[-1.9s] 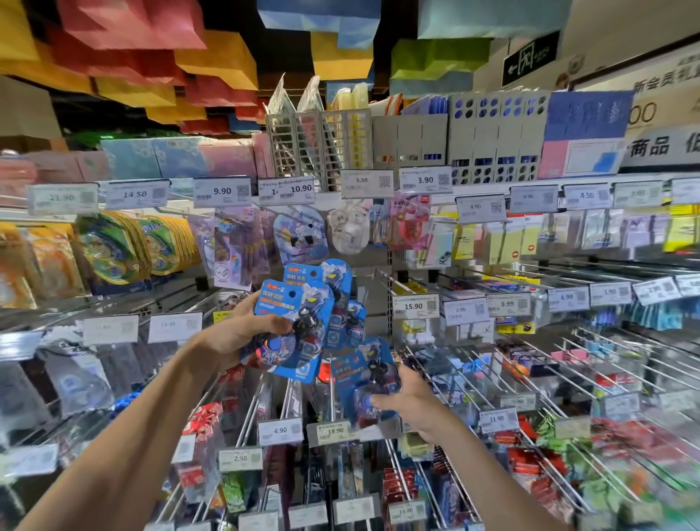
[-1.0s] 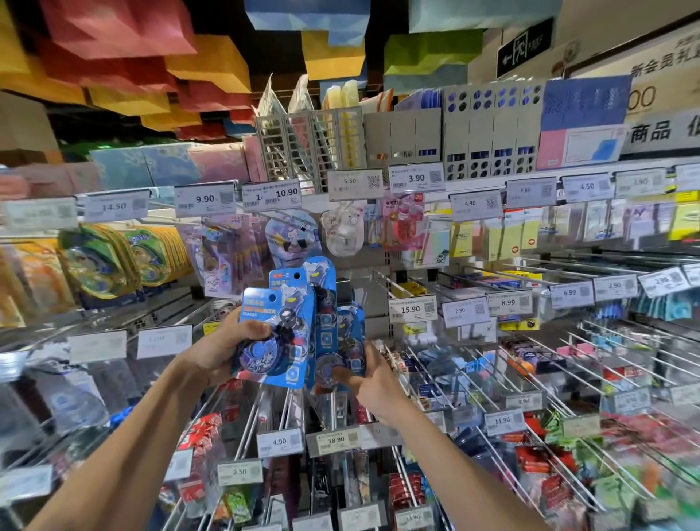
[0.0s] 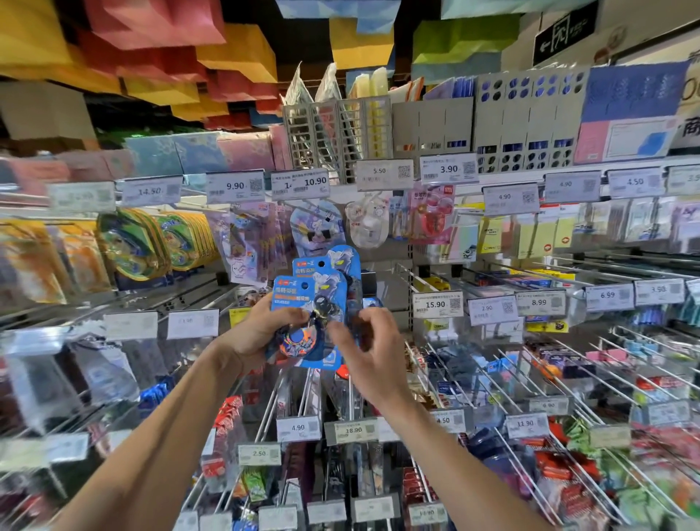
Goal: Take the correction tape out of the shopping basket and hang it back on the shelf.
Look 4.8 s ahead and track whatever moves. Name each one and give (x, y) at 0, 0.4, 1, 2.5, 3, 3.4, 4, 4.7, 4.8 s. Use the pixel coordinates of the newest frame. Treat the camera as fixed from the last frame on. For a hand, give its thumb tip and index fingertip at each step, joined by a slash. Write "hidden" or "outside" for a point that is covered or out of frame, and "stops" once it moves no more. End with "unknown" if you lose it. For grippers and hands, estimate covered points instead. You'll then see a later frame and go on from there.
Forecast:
blue correction tape pack: (307, 322) (321, 321) (360, 311) (371, 313) (371, 313) (371, 313) (371, 313) hidden hidden
blue correction tape pack: (317, 290) (304, 295) (302, 309) (310, 311) (314, 308) (339, 367) (365, 351) (348, 339) (348, 339)
blue correction tape pack: (334, 278) (324, 275) (323, 276) (329, 275) (324, 269) (321, 279) (322, 283) (327, 290) (324, 288)
left hand: (314, 315)/(312, 302) (308, 285)/(322, 291) (305, 287)/(320, 293) (305, 287)/(320, 293) (303, 278)/(323, 285) (301, 281)/(313, 286) stops
right hand: (332, 323)/(349, 330) (307, 339)/(340, 309) (353, 330)/(376, 314) (381, 336)/(386, 360) (308, 332)/(329, 315) (345, 387)/(354, 359) (367, 363)/(371, 364) (375, 302)/(359, 325) (346, 299)/(348, 316)

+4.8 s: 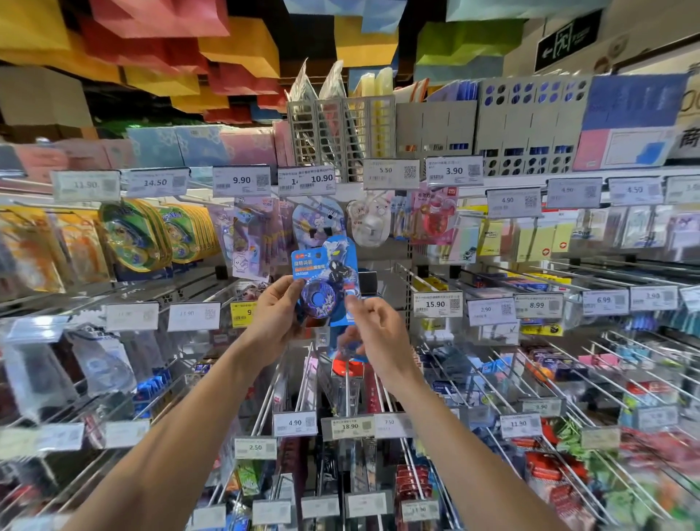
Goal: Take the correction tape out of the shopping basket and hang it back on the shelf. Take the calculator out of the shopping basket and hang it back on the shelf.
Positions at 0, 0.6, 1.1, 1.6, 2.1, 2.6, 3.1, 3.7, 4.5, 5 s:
blue correction tape pack: (325, 285) (353, 312) (368, 336) (364, 332) (362, 333) (362, 333) (362, 333) hidden hidden hidden
left hand: (305, 282)/(316, 286) (306, 278)/(319, 290) (314, 288)/(314, 291) (320, 292)/(317, 278) (329, 335)/(331, 337) (386, 460)/(391, 427) outside unknown
right hand: (349, 296)/(350, 313) (347, 338)/(358, 318) (367, 366)/(376, 349) (371, 361)/(385, 360) (386, 398)/(382, 397) (427, 469)/(441, 450) outside unknown

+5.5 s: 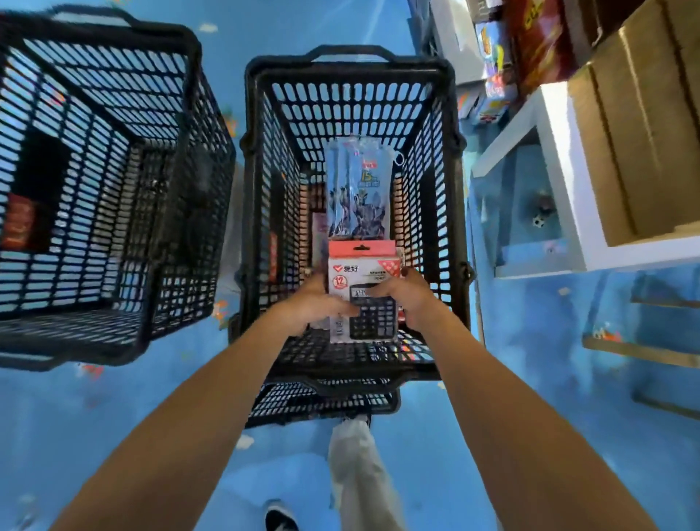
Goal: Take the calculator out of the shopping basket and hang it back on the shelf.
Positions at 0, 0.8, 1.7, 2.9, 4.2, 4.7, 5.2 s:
boxed calculator: (363, 293) (368, 285) outside hidden hidden hidden hidden
left hand: (354, 321)/(354, 284) (359, 300)/(346, 279) outside unknown
right hand: (360, 299)/(379, 274) (373, 296)/(374, 269) outside unknown

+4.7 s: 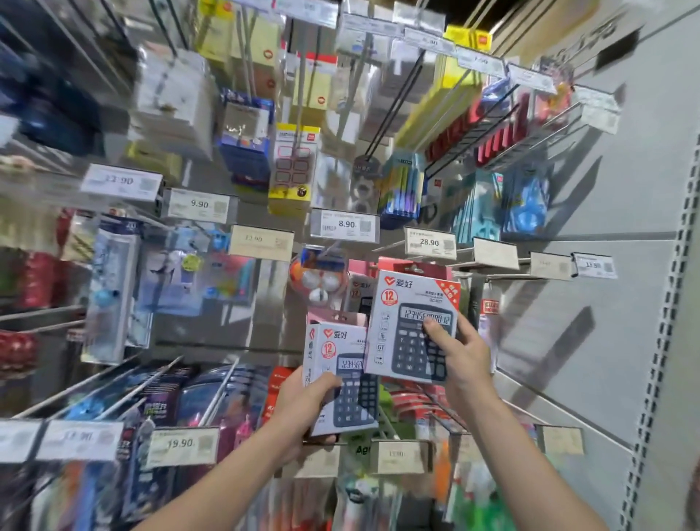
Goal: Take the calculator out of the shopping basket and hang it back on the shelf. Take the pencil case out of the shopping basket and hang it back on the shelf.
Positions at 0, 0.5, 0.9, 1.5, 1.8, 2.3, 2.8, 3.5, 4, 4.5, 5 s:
boxed calculator: (412, 323) (403, 319) (392, 272) (392, 272) (392, 272) (392, 272) (392, 272) hidden hidden hidden hidden
boxed calculator: (341, 374) (327, 364) (343, 346) (414, 327) (416, 325) (409, 326) (401, 328) (410, 289) (410, 289) hidden hidden
left hand: (340, 384)/(338, 374) (320, 373)/(316, 370) (337, 361)/(323, 347) (398, 322)/(390, 297) (399, 325)/(389, 304) (389, 323)/(383, 308) (378, 342)/(365, 339) (343, 336)/(331, 338) (293, 111)/(280, 127) unknown
right hand: (423, 326)/(429, 313) (417, 311)/(412, 319) (433, 319)/(433, 332) (421, 327)/(433, 317) (426, 327)/(434, 314) (421, 324)/(429, 312) (415, 338)/(418, 341) (376, 332)/(391, 337) (323, 73)/(335, 108) unknown

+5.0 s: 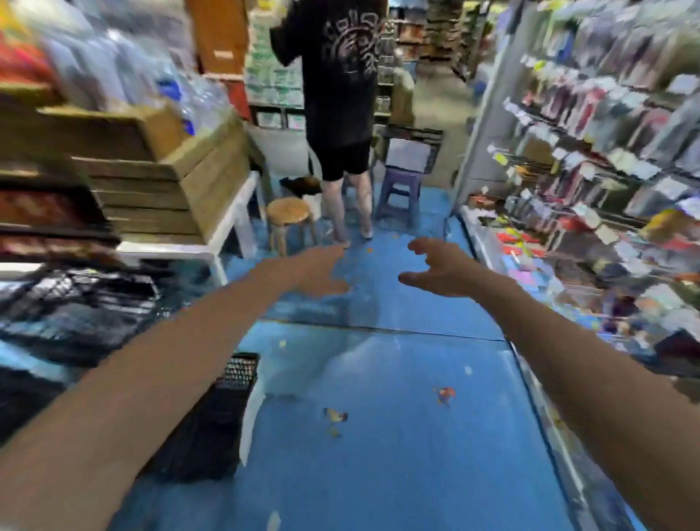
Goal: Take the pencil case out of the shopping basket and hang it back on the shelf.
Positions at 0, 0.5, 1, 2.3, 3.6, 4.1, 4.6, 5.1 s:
bunch of blue pencil cases: hidden (72, 314) (72, 314) (74, 321) (76, 320) (86, 311) (81, 311) (56, 312)
blue pencil case: hidden hidden hidden (76, 317) (79, 315) (87, 307) (82, 308) (57, 307)
left hand: (343, 289)/(344, 264) (86, 303)/(67, 292) (56, 277)/(25, 285) (78, 321)/(65, 335) (79, 318)/(75, 325) (96, 307)/(81, 315) (83, 308)/(68, 318) (71, 304)/(60, 307)
right hand: (402, 279)/(413, 248) (140, 256)/(146, 236) (80, 247)/(83, 241) (103, 320)/(101, 319) (86, 319)/(85, 321) (92, 310)/(96, 318) (85, 312)/(87, 310) (58, 309)/(58, 314)

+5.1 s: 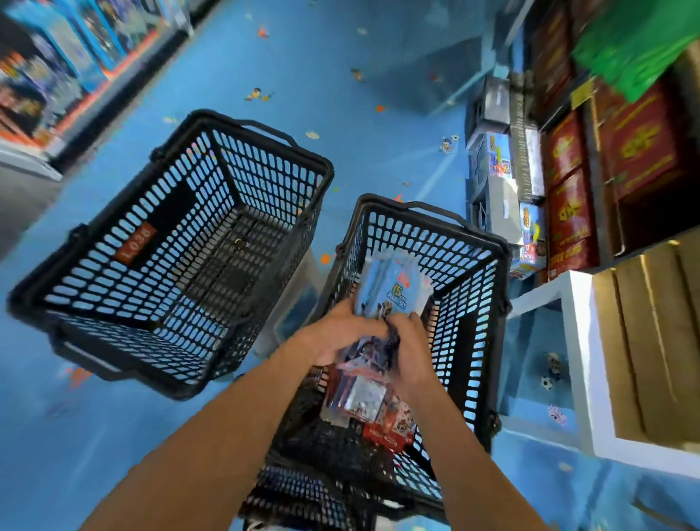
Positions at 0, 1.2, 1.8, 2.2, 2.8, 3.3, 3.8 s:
bunch of blue pencil cases: (383, 312) outside hidden hidden hidden hidden hidden
blue pencil case: (389, 313) outside hidden hidden hidden hidden hidden
left hand: (387, 339)/(390, 316) outside unknown
right hand: (384, 317)/(383, 312) outside unknown

